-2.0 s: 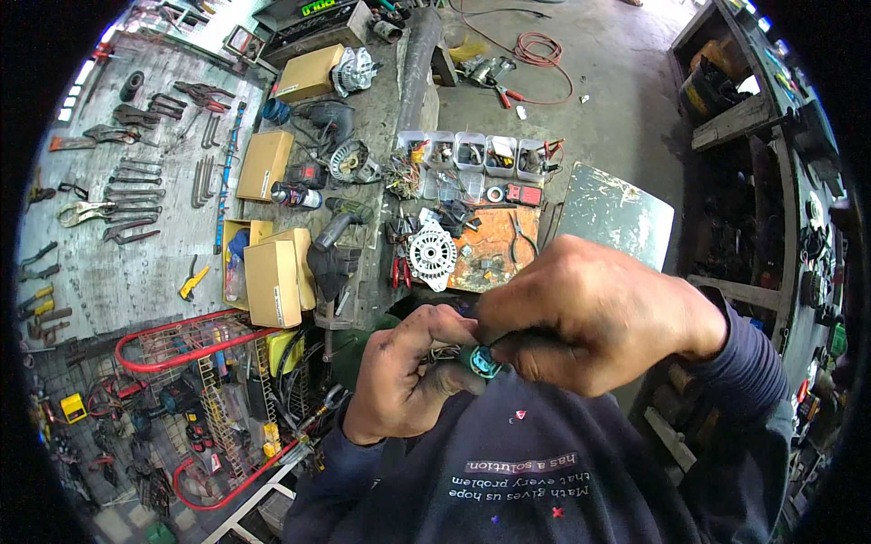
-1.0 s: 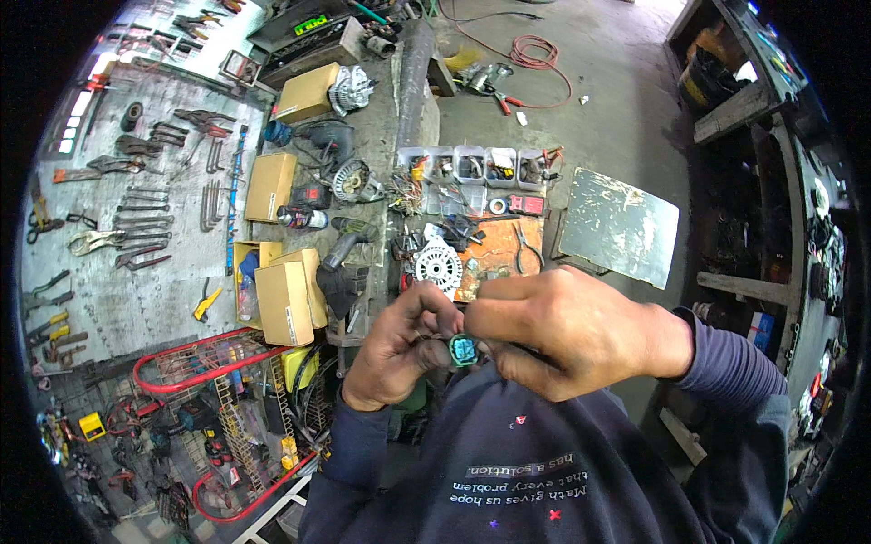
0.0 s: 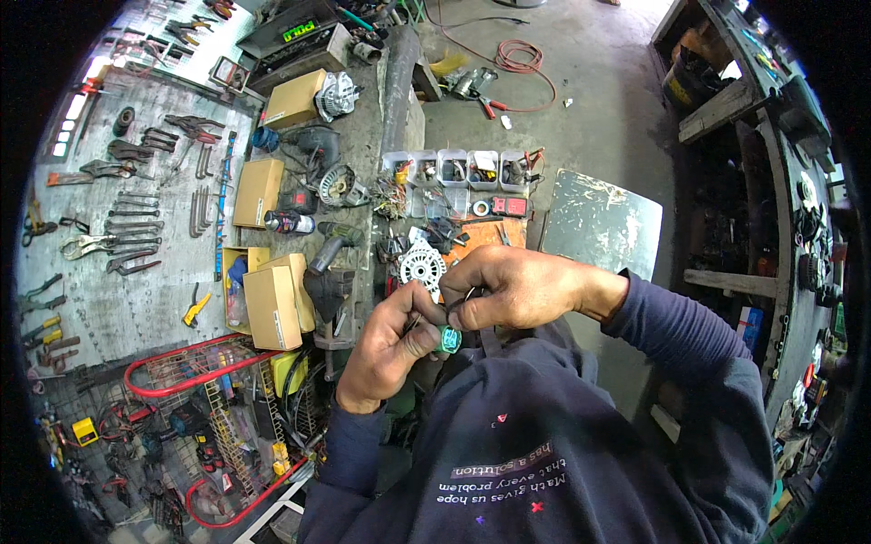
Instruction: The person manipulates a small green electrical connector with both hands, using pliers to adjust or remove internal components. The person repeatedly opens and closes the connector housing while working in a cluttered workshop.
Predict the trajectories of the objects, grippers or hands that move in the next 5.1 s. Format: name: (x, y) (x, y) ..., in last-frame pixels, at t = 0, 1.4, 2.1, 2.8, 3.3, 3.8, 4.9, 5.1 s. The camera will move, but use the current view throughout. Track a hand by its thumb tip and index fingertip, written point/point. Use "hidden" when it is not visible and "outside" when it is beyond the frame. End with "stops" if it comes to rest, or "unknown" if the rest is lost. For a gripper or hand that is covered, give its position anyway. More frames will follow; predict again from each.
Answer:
green electrical connector with wires: (449, 340) (443, 330) (412, 317) (447, 292) (443, 300) (425, 308) (432, 309) (436, 308)
needle-nose pliers: (502, 235) (502, 235) (502, 235) (507, 247) (515, 234) (511, 297) (481, 317) (484, 312)
small light-blue connector insert: (450, 339) (444, 328) (446, 307) (447, 292) (444, 300) (425, 308) (433, 309) (437, 308)
left hand: (436, 329)/(434, 326) (407, 310)/(439, 317) (393, 304)/(415, 309) (432, 296)/(447, 285) (430, 306)/(450, 290) (396, 306)/(447, 293) (421, 304)/(445, 298) (428, 298)/(450, 295)
right hand: (456, 324)/(453, 321) (463, 318)/(474, 340) (487, 294)/(491, 295) (512, 258)/(521, 250) (530, 248)/(525, 247) (540, 339)/(556, 309) (536, 362)/(550, 329) (545, 353)/(550, 324)

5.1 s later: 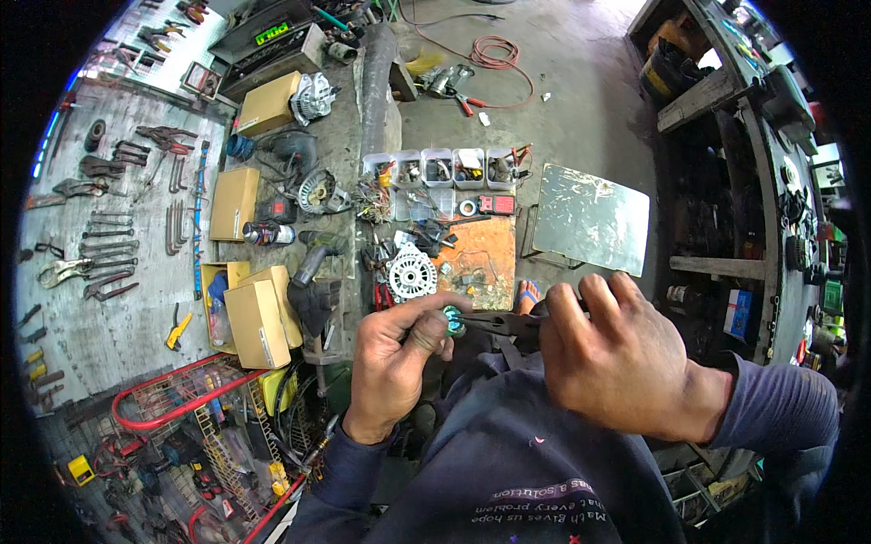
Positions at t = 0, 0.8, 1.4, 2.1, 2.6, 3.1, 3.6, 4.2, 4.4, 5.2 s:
green electrical connector with wires: (452, 321) (453, 303) (445, 309) (454, 319) (446, 263) (456, 265) (450, 300) (462, 307) (456, 312) (453, 315)
needle-nose pliers: (517, 325) (529, 306) (523, 303) (520, 305) (509, 258) (516, 269) (553, 313) (548, 309) (540, 314) (528, 316)
small light-blue connector insert: (453, 321) (457, 301) (445, 309) (456, 317) (446, 264) (456, 265) (450, 301) (464, 307) (462, 316) (458, 315)
left hand: (445, 310)/(465, 305) (490, 324)/(464, 289) (489, 339)/(466, 297) (491, 340)/(466, 301) (482, 261)/(461, 260) (491, 255)/(479, 261) (503, 279)/(473, 292) (497, 286)/(474, 294) (487, 303)/(471, 303) (469, 295)/(455, 298)
right hand: (572, 360)/(576, 330) (572, 348)/(584, 315) (593, 328)/(599, 300) (576, 321)/(586, 298) (551, 273)/(543, 245) (547, 301)/(546, 274) (601, 343)/(610, 316) (609, 347)/(617, 316) (600, 344)/(612, 317) (571, 347)/(573, 319)

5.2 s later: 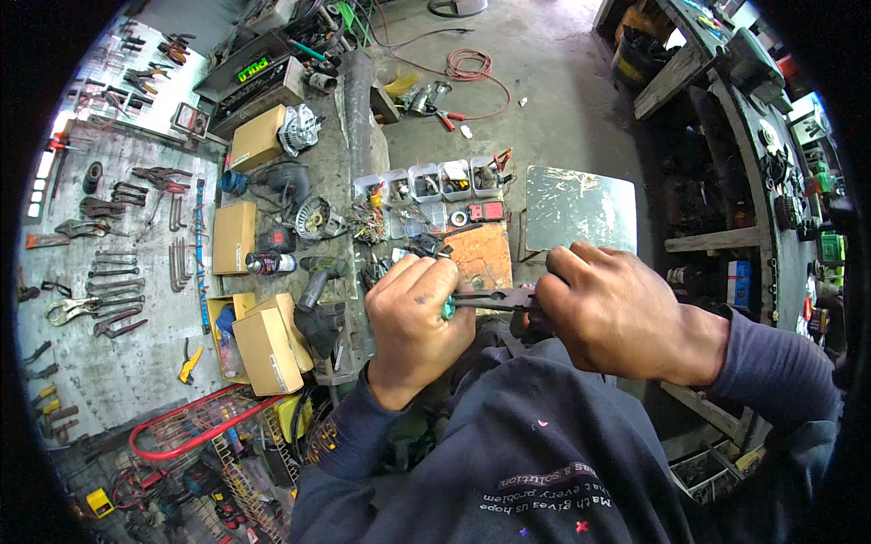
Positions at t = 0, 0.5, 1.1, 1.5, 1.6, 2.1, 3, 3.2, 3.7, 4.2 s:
green electrical connector with wires: (448, 309) (424, 282) (456, 298) (457, 319) (450, 317) (447, 317) (494, 307) (504, 321) (496, 403) (493, 366)
needle-nose pliers: (517, 301) (500, 291) (551, 286) (502, 266) (491, 249) (481, 247) stops
small light-blue connector insert: (450, 306) (437, 268) (475, 256) (482, 253) stops
left hand: (460, 289)/(447, 292) (453, 263)/(437, 275) (475, 304)/(466, 290) (480, 324)/(466, 300) (471, 322)/(458, 298) (467, 318)/(447, 302) (477, 304)/(478, 300) (484, 334)/(489, 329) (472, 413)/(482, 402) (488, 371)/(487, 357)
right hand: (563, 326)/(562, 298) (510, 327)/(540, 313) (547, 299)/(559, 305) (502, 281)/(509, 274) (493, 270)/(498, 259) (475, 298)/(479, 282) (496, 313)/(496, 295) (509, 323)/(499, 311) (507, 403)/(495, 386) (496, 373)/(492, 355)

